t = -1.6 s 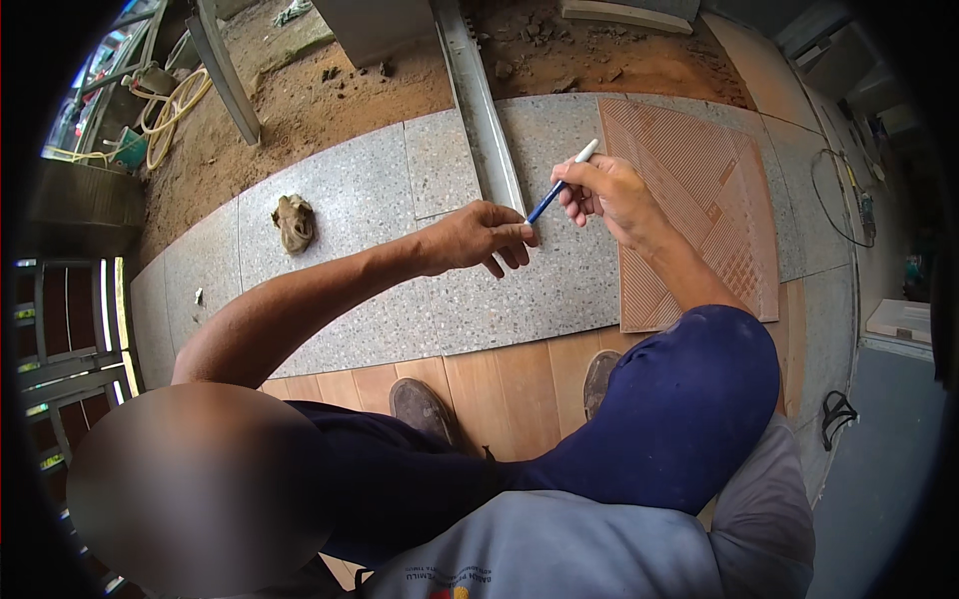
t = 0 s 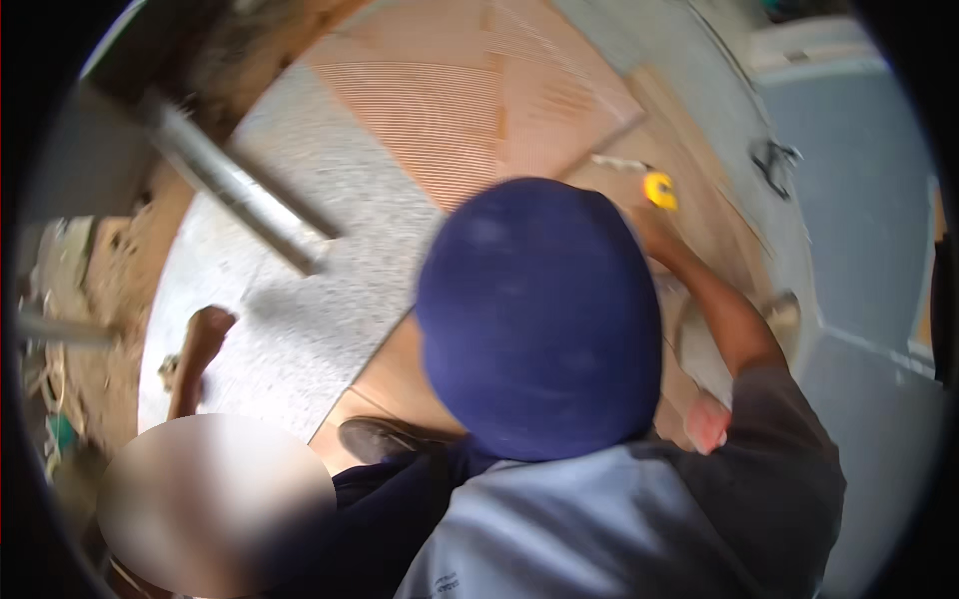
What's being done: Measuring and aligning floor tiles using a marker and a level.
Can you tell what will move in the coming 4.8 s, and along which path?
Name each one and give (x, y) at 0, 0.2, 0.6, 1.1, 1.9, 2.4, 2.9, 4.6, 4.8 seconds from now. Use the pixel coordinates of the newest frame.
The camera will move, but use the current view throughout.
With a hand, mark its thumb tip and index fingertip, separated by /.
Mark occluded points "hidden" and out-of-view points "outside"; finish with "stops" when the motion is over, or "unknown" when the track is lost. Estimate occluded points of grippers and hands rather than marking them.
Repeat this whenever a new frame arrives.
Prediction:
white marker with black cap: (620, 163) (620, 163) hidden hidden hidden (514, 144) (190, 175) (177, 216) (219, 247)
left hand: (229, 317)/(226, 326) (245, 310)/(238, 317) (247, 312)/(240, 316) (250, 308)/(241, 310) (250, 304)/(242, 305) (254, 283)/(251, 282) (197, 242)/(219, 216) (336, 276)/(333, 268) (346, 272)/(340, 264)
right hand: (605, 227)/(613, 228) (638, 174)/(640, 166) (627, 168)/(627, 160) (622, 172)/(622, 162) (573, 159)/(575, 148) (511, 153)/(512, 142) (159, 168)/(165, 151) (179, 222)/(184, 209) (222, 255)/(219, 245)

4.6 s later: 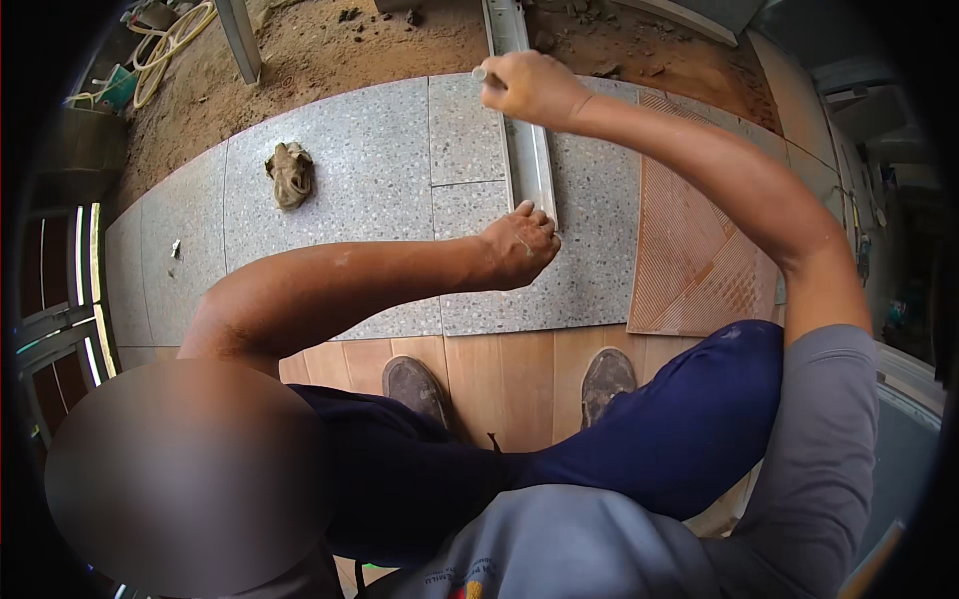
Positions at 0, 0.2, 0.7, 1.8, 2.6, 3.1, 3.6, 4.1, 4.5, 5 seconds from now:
white marker with black cap: (487, 76) (467, 132) (459, 119) (455, 115) (469, 183) (482, 160) (639, 130) (640, 161) stops
left hand: (533, 255)/(534, 247) (533, 257)/(531, 247) (540, 259)/(539, 240) (538, 258)/(540, 237) (530, 264)/(535, 253) (533, 264)/(535, 248) (550, 206)/(532, 207) (585, 205)/(562, 207) (581, 198)/(555, 195) (594, 199)/(565, 207)
right hand: (491, 84)/(500, 81) (465, 141)/(471, 132) (460, 122)/(473, 110) (476, 116)/(475, 113) (490, 183)/(487, 180) (486, 169)/(501, 176) (635, 121)/(634, 141) (638, 149)/(631, 170) (636, 146)/(624, 168) (645, 152)/(625, 160)

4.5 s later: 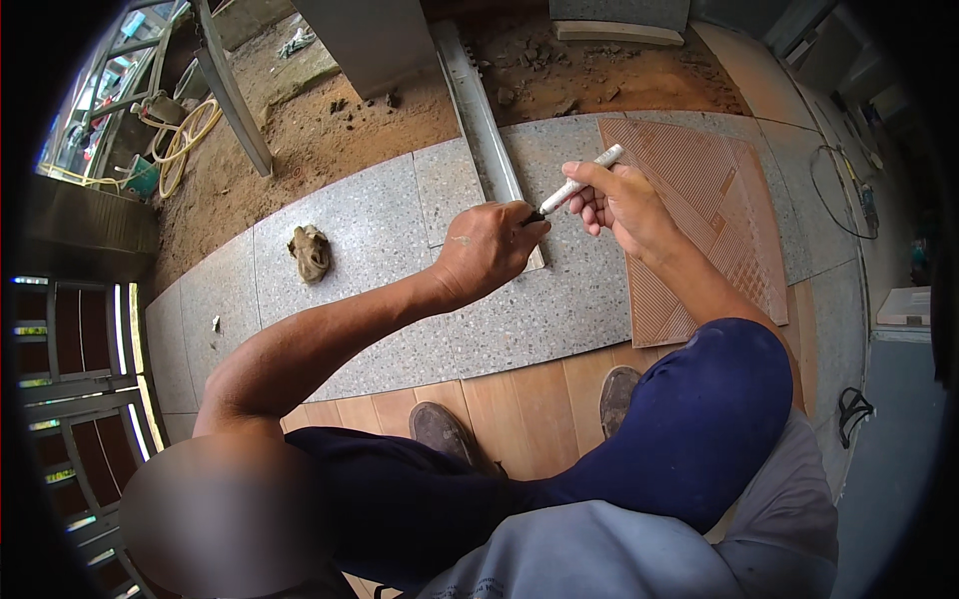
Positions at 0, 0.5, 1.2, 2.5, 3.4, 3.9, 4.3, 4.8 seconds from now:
white marker with black cap: (578, 181) (582, 181) (582, 178) (423, 213) (368, 329) hidden hidden hidden
metal channel straightedge: (484, 138) (484, 138) (484, 138) (484, 138) (486, 146) (478, 138) (463, 148) (612, 122)
left hand: (542, 226)/(522, 229) (552, 224)/(534, 238) (543, 214)/(526, 225) (398, 235)/(392, 240) (385, 327)/(356, 328) (458, 188)/(478, 220) (456, 196)/(451, 206) (557, 237)/(534, 198)
right hand: (575, 166)/(574, 190) (583, 169)/(573, 182) (578, 164)/(573, 182) (576, 184)/(574, 200) (527, 226)/(540, 229) (518, 205)/(528, 212) (493, 215)/(512, 226) (624, 154)/(635, 179)

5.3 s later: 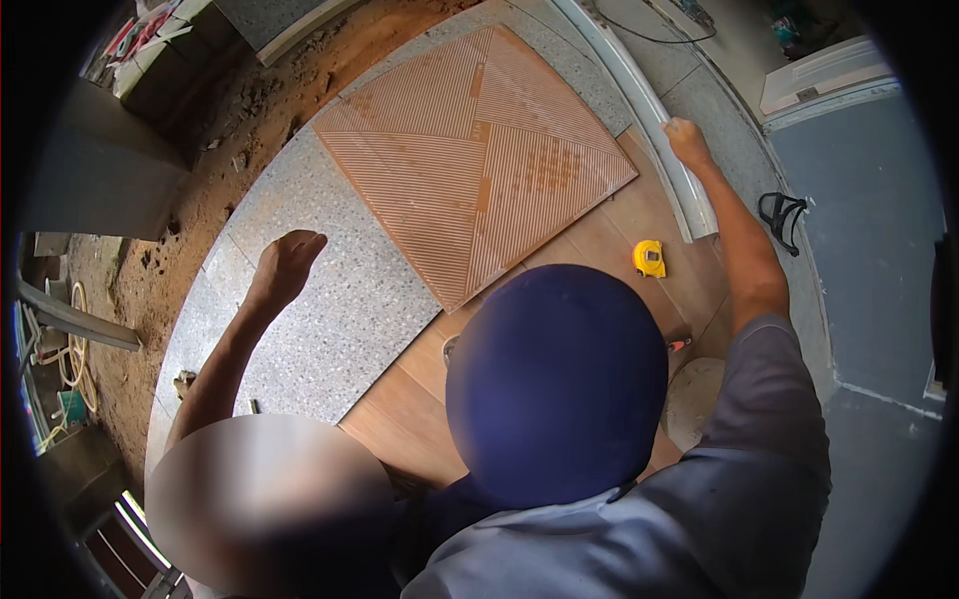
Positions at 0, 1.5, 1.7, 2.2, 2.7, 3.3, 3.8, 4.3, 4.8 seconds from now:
metal channel straightedge: (644, 102) (579, 63) stops
square tile with ribbed terracotta back: (479, 154) (464, 154) (447, 164) (372, 198) (371, 199) (376, 219) (393, 226) (394, 238) (401, 242)
left hand: (320, 237)/(316, 243) (364, 209)/(371, 218) (342, 234)/(355, 239) (294, 286)/(300, 279) (302, 285)/(300, 285) (291, 292)/(294, 296) (299, 299)/(308, 300) stops
right hand: (661, 122)/(671, 130) (595, 96)/(593, 114) (580, 91)/(582, 107) (497, 95)/(504, 111) (492, 97)/(506, 112) (474, 110)/(494, 124) (484, 113)/(503, 125) stops

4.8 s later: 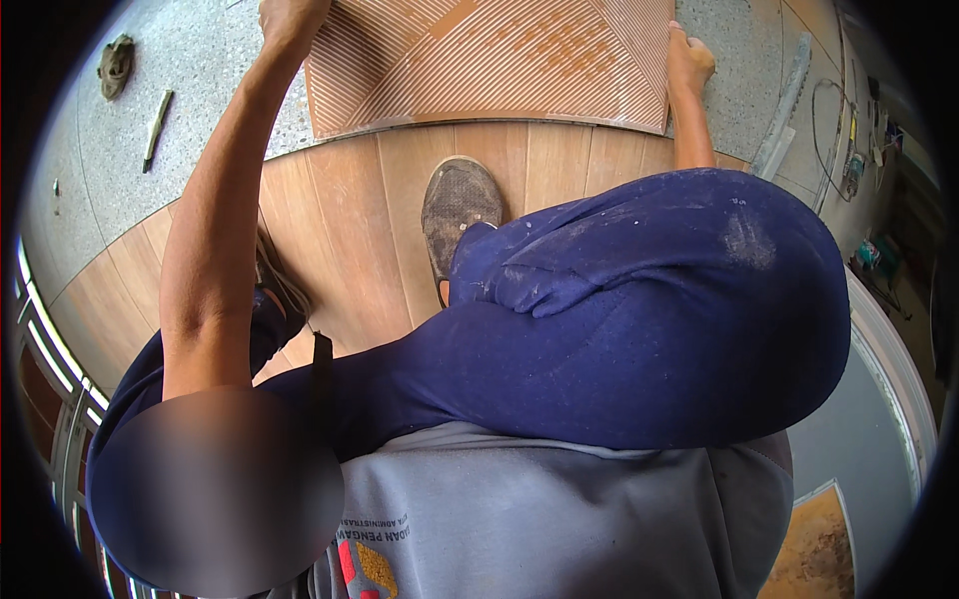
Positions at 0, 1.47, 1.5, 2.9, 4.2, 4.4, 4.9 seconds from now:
left hand: outside (282, 43)/(264, 44) (269, 61)/(253, 61) (317, 83)/(314, 80) (317, 85)/(307, 80) stops
right hand: (671, 24)/(675, 49) (662, 44)/(668, 62) (662, 48)/(668, 64) (663, 28)/(668, 52) stops

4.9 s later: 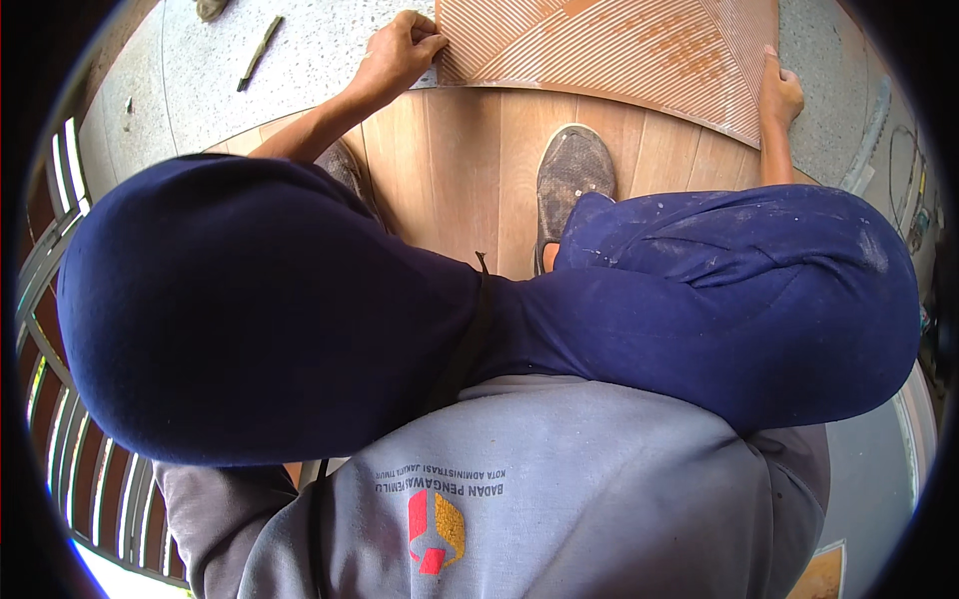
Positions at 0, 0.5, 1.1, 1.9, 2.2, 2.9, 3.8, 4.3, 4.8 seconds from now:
metal channel straightedge: (874, 139) (874, 139) (874, 139) (874, 139) (874, 139) (874, 139) (860, 173) (873, 152) hidden
square tile with ribbed terracotta back: (611, 21) (603, 22) (603, 23) (602, 28) (602, 29) outside stops
left hand: (443, 39)/(428, 28) (426, 90)/(439, 51) (425, 88)/(441, 50) (424, 88)/(443, 49) (424, 90)/(442, 52) (432, 96)/(446, 57) (429, 105)/(432, 53) (408, 81)/(400, 36) (438, 39)/outside
right hand: (767, 50)/(770, 72) (713, 128)/(726, 104) (709, 128)/(717, 101) (709, 126)/(715, 95) (702, 128)/(706, 88) (707, 131)/(717, 89) (821, 210)/(841, 226) (843, 174)/(834, 176) unknown

